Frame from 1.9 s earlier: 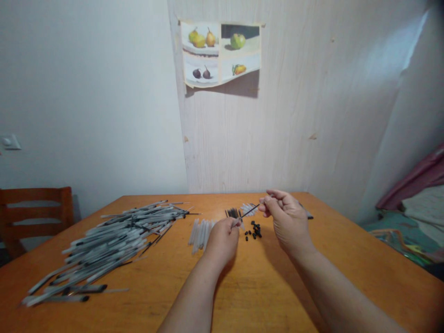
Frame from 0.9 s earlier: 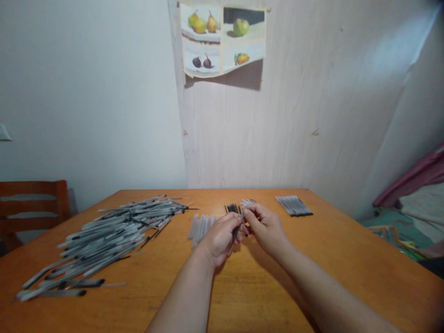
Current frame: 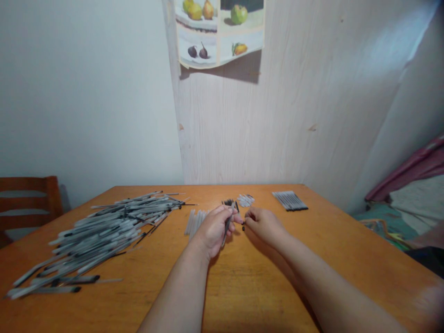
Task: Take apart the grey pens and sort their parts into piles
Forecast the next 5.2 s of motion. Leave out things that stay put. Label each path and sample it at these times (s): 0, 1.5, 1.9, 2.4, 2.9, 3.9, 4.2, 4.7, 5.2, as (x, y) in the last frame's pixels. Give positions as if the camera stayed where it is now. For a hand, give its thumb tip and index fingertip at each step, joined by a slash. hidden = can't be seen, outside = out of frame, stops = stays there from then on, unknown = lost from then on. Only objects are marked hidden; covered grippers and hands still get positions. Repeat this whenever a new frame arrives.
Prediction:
grey pen barrel: (227, 228) (227, 228) (233, 226) (234, 225) (234, 225) (237, 222) (237, 223) stops
left hand: (234, 211)/(237, 213) (235, 211)/(237, 214) (240, 214)/(242, 218) (241, 214)/(243, 219) (242, 215)/(243, 219) (243, 217)/(243, 220) (244, 216)/(243, 220) (244, 215)/(243, 220) (245, 214)/(247, 221)
right hand: (249, 220)/(248, 223) (250, 214)/(250, 217) (249, 202)/(249, 205) (246, 205)/(246, 209) (245, 206)/(245, 209) (243, 207)/(247, 213) (244, 207)/(243, 209) (243, 206)/(247, 214) (246, 204)/(242, 208)

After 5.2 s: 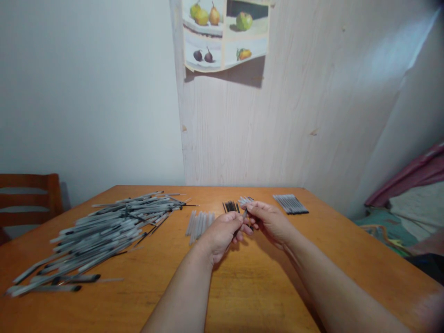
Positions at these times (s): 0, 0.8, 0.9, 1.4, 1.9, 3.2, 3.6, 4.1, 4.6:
grey pen barrel: (238, 228) (237, 230) (237, 230) (238, 229) (238, 229) (240, 225) (242, 221) stops
right hand: (249, 206)/(244, 210) (249, 208)/(244, 209) (249, 208)/(245, 209) (247, 206)/(251, 213) (249, 206)/(249, 213) (250, 206)/(246, 211) (249, 205)/(250, 214) (247, 207)/(251, 216) (247, 207)/(253, 217)

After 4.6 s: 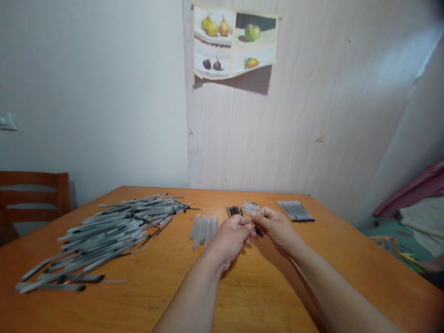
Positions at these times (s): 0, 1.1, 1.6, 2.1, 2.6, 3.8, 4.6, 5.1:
grey pen barrel: (247, 225) (248, 226) (248, 223) (249, 224) (248, 225) (220, 219) stops
left hand: (254, 225)/(252, 227) (253, 223)/(254, 230) (253, 226)/(252, 227) (255, 224)/(255, 231) (252, 227)/(253, 232) (218, 208)/(219, 209) stops
right hand: (252, 213)/(258, 223) (254, 214)/(252, 220) (252, 214)/(258, 224) (255, 212)/(260, 222) (254, 212)/(259, 221) (258, 214)/(258, 216) (249, 209)/(252, 210) (250, 212)/(251, 213)

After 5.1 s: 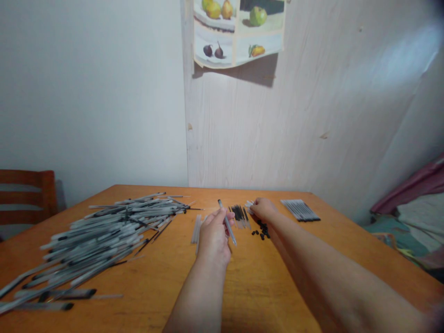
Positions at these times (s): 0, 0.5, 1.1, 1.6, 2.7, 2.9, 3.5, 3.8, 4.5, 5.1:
grey pen barrel: (228, 223) (228, 222) (230, 220) (228, 217) (234, 219) (235, 217) (238, 216) (238, 216) (239, 216) (242, 214)
small black end plug: (219, 202) (220, 201) (218, 202) (210, 204) (217, 205) (217, 203) (219, 201) (220, 201) (220, 201) (226, 196)
translucent pen cap: (251, 208) (256, 201) (257, 222) (254, 231) (251, 234) (251, 231) (254, 228) stops
left hand: (226, 210)/(226, 211) (226, 209)/(227, 211) (228, 208)/(227, 212) (223, 207)/(223, 212) (231, 206)/(228, 213) (235, 209)/(231, 212) (239, 209)/(237, 211) (239, 210)/(237, 212) (241, 209)/(239, 212) (244, 210)/(242, 207)
right hand: (253, 211)/(254, 212) (255, 203)/(252, 202) (265, 220)/(266, 221) (256, 237)/(259, 236) (255, 240)/(257, 241) (255, 238)/(257, 239) (258, 232)/(262, 235) (259, 233)/(263, 236) (258, 231)/(262, 234) (256, 233)/(258, 233)

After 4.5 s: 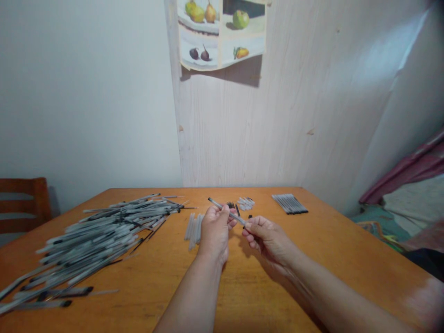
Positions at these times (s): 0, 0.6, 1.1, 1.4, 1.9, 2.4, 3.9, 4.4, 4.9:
grey pen barrel: (228, 212) (231, 210) (231, 209) (231, 210) (251, 213) (251, 220) (290, 202) stops
small black end plug: (210, 199) (215, 194) (217, 195) (218, 194) hidden hidden hidden hidden hidden
left hand: (229, 206)/(228, 208) (232, 205)/(231, 203) (232, 205)/(232, 203) (234, 206)/(233, 203) (247, 220)/(255, 213) (242, 223)/(250, 216) (245, 223)/(247, 212) stops
right hand: (245, 224)/(250, 227) (244, 226)/(247, 227) (244, 226)/(247, 229) (245, 224)/(248, 230) (267, 205)/(260, 219) (257, 220)/(266, 230) (300, 210)/(300, 216) stops

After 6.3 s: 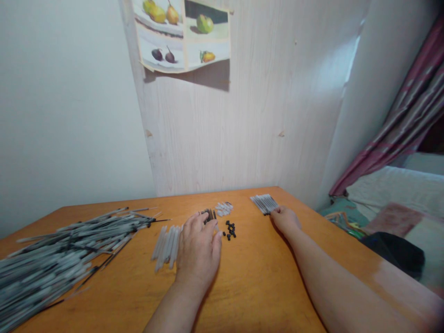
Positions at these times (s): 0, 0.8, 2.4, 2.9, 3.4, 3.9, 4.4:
left hand: (216, 233)/(217, 223) (213, 230)/(213, 221) (215, 231)/(215, 221) (209, 227)/(209, 219) (167, 212)/(167, 208) (148, 219)/(151, 218) (149, 219)/(153, 218)

